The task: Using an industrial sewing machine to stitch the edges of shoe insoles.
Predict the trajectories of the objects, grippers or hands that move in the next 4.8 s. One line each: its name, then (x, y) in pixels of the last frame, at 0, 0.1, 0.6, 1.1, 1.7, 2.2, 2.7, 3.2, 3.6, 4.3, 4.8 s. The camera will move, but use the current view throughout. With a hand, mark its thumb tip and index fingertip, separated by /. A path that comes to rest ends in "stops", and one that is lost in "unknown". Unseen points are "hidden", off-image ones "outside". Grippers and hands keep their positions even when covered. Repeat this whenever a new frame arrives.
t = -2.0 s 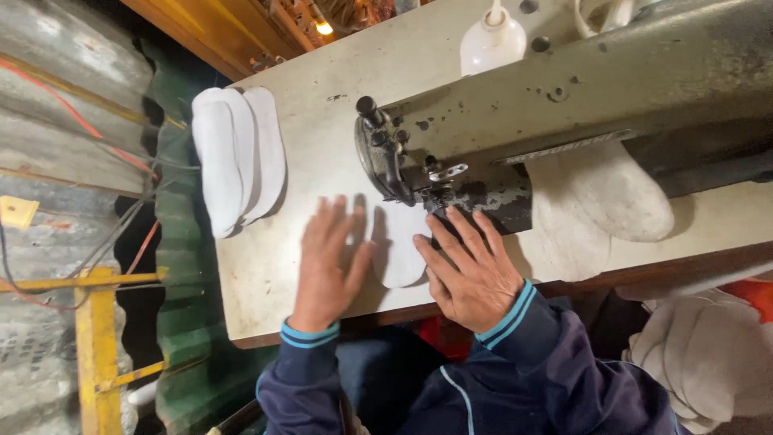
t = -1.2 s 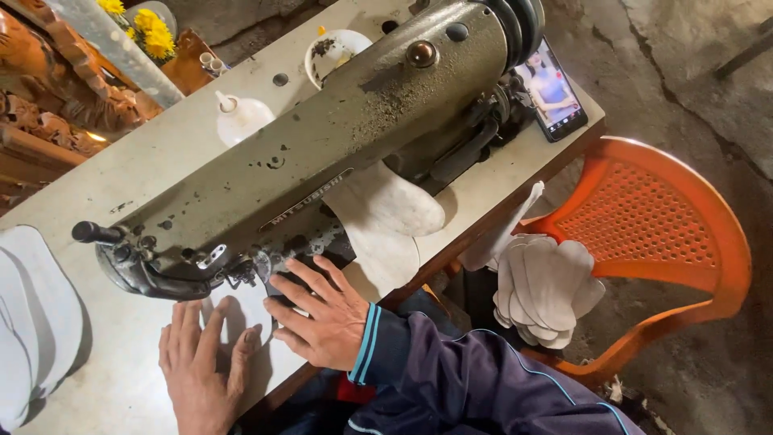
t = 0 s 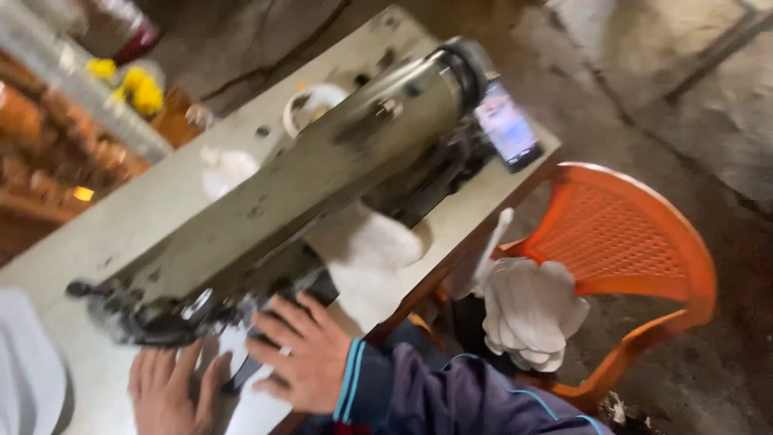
white fabric insole: (227, 348) (228, 342) (222, 343) (153, 323) (133, 357) (145, 372) (166, 386) (195, 386) (220, 388) (234, 376) (236, 372)
left hand: (222, 360)/(202, 338) (216, 359)/(201, 343) (217, 362)/(200, 332) (218, 362)/(198, 340) (225, 364)/(210, 340) (224, 369)/(202, 347) (229, 380)/(201, 357) (240, 388)/(208, 369) (260, 398)/(230, 376) (289, 421)/(269, 394) (271, 417)/(257, 384)
right hand: (254, 390)/(248, 341) (252, 385)/(248, 345) (247, 389)/(242, 344) (245, 386)/(240, 340) (243, 386)/(241, 342) (246, 383)/(240, 336) (244, 382)/(241, 338) (245, 379)/(243, 341) (249, 366)/(244, 339) (254, 360)/(242, 339) (260, 359)/(248, 341)

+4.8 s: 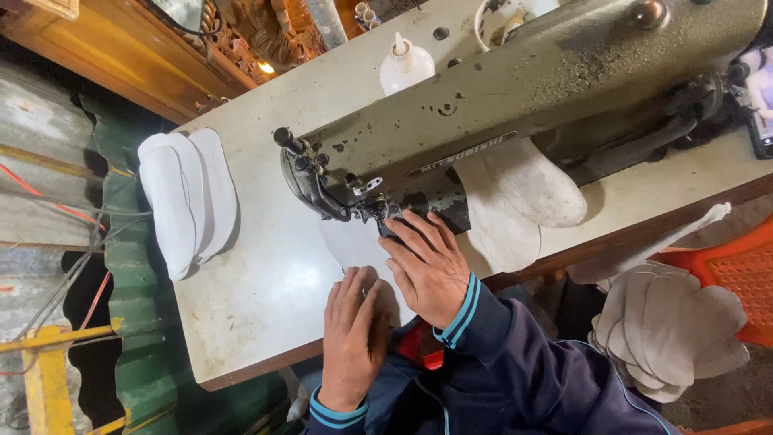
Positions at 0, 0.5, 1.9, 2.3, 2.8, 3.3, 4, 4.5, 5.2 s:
white fabric insole: (366, 263) (370, 254) (372, 234) (371, 241) (367, 239) (366, 237) (353, 181) (338, 178) (306, 267)
left hand: (383, 313)/(379, 281) (385, 299)/(367, 259) (354, 255)/(348, 230) (344, 244)/(340, 217) (346, 237)/(342, 218) (347, 237)/(343, 223) (346, 239)/(345, 221) (348, 239)/(345, 224) (363, 257)/(347, 241)
right hand: (389, 261)/(382, 241) (397, 301)/(398, 267) (382, 276)/(387, 243) (406, 262)/(390, 244) (387, 271)/(387, 241) (384, 271)/(388, 243) (378, 277)/(379, 238) stops

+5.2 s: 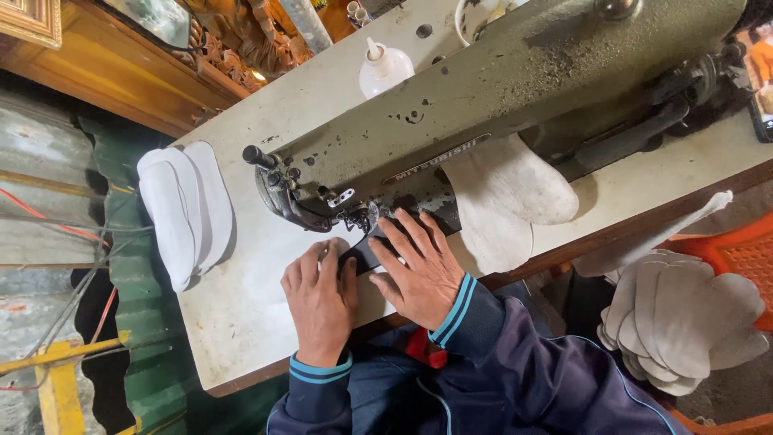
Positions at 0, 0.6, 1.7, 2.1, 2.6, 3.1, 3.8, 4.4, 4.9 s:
white fabric insole: (296, 272) (358, 275) (361, 253) (373, 252) (368, 255) (366, 248) (358, 238) (356, 234) (354, 228)
white fabric insole: (684, 321) (684, 321) (670, 293) (671, 293) (664, 310) (666, 303) (439, 304) (409, 318) (404, 317)
left hand: (353, 259)/(338, 243) (373, 294)/(359, 268) (388, 332)/(365, 301) (392, 323)/(372, 295) (382, 316)/(366, 288) (374, 304)/(359, 270) (363, 291)/(358, 265) (358, 284)/(351, 254) (358, 287)/(361, 257)
right hand: (370, 277)/(369, 242) (380, 265)/(374, 244) (628, 305)/(636, 297) (661, 310)/(687, 305) (691, 312)/(702, 310) (674, 299)/(719, 297) (460, 295)/(474, 300) (448, 318)/(427, 297) (438, 306)/(424, 306)

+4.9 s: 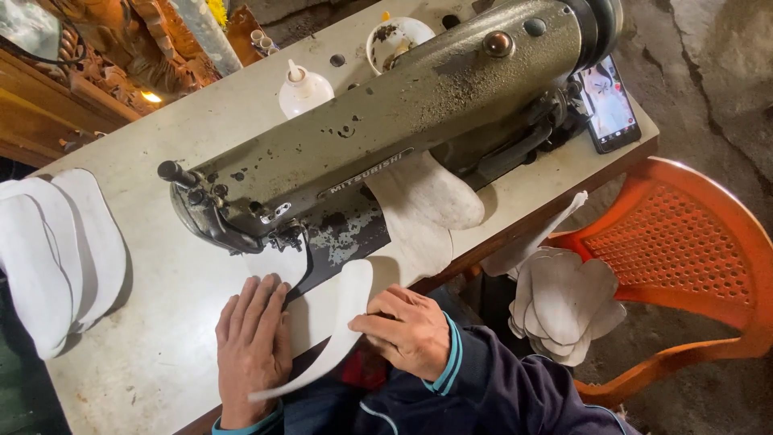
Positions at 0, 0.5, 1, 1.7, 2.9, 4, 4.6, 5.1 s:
white fabric insole: (273, 254) (257, 241) (252, 234) (219, 207) (178, 193) (184, 211) (155, 221) (34, 266)
white fabric insole: (338, 336) (346, 350) (352, 365) (311, 336) (298, 307) (284, 289) (283, 284) (279, 285)
left hand: (281, 317)/(283, 285) (282, 305)/(276, 274) (280, 301)/(273, 268) (266, 284)/(264, 257) (192, 264)/(188, 273) (202, 260)/(171, 269) (132, 294)/(132, 290) (67, 335)/outside
right hand: (368, 323)/(355, 324) (383, 305)/(363, 312) (348, 331)/(339, 327) (308, 304)/(295, 304) (316, 290)/(296, 282) (332, 329)/(298, 298) (328, 328)/(298, 301) (312, 312)/(287, 298)

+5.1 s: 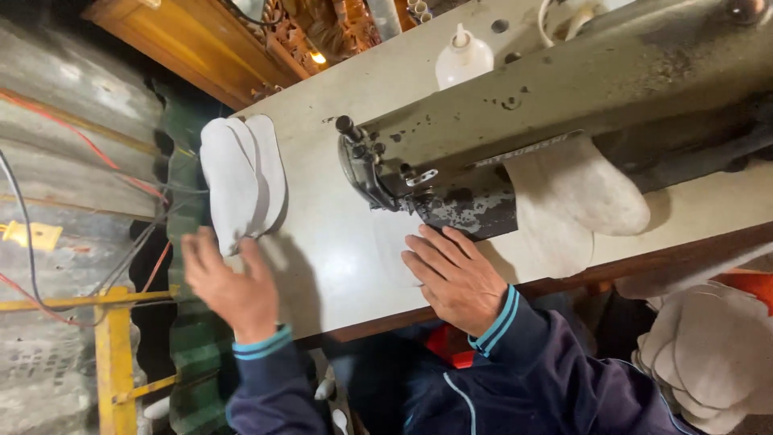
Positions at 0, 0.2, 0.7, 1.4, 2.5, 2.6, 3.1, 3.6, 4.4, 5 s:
white fabric insole: (399, 242) (396, 237) (401, 226) (398, 221) (386, 198) (383, 196) (352, 192) (339, 203) (358, 260) (390, 251)
left hand: (242, 239)/(202, 226) (356, 247)/(343, 225) (391, 243)/(379, 213) (391, 238)/(383, 208) (389, 239)/(387, 210) (390, 240)/(386, 210) (388, 239)/(386, 211) (388, 237)/(375, 214) (406, 254)/(392, 231) (415, 289)/(414, 260)
right hand: (422, 275)/(403, 255) (415, 276)/(401, 251) (433, 249)/(427, 234) (414, 257)/(415, 233) outside outside outside outside (486, 263)/(462, 252) (439, 260)/(421, 238)

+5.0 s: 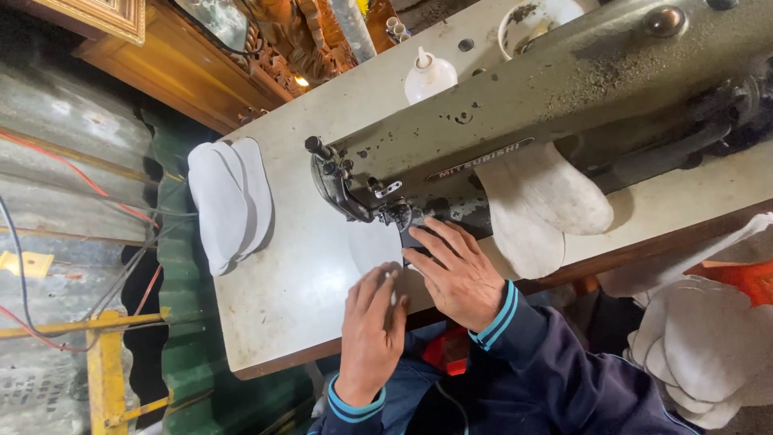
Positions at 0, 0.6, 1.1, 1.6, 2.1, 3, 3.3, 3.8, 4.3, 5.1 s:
white fabric insole: (377, 263) (383, 266) (376, 245) (369, 236) (370, 230) (382, 235) (390, 233) (390, 231) (371, 200) (386, 226)
left hand: (403, 299)/(400, 271) (397, 326)/(385, 296) (398, 315)/(377, 283) (376, 295)/(364, 271) (374, 288)/(362, 266) (379, 267)/(370, 237) (382, 250)/(371, 224) (376, 238)/(366, 216) (367, 224)/(364, 200) (359, 220)/(356, 203)
right hand: (426, 270)/(406, 249) (430, 262)/(401, 253) (413, 259)/(395, 251) (415, 254)/(396, 249) (421, 260)/(398, 247) (409, 266)/(397, 249) stops

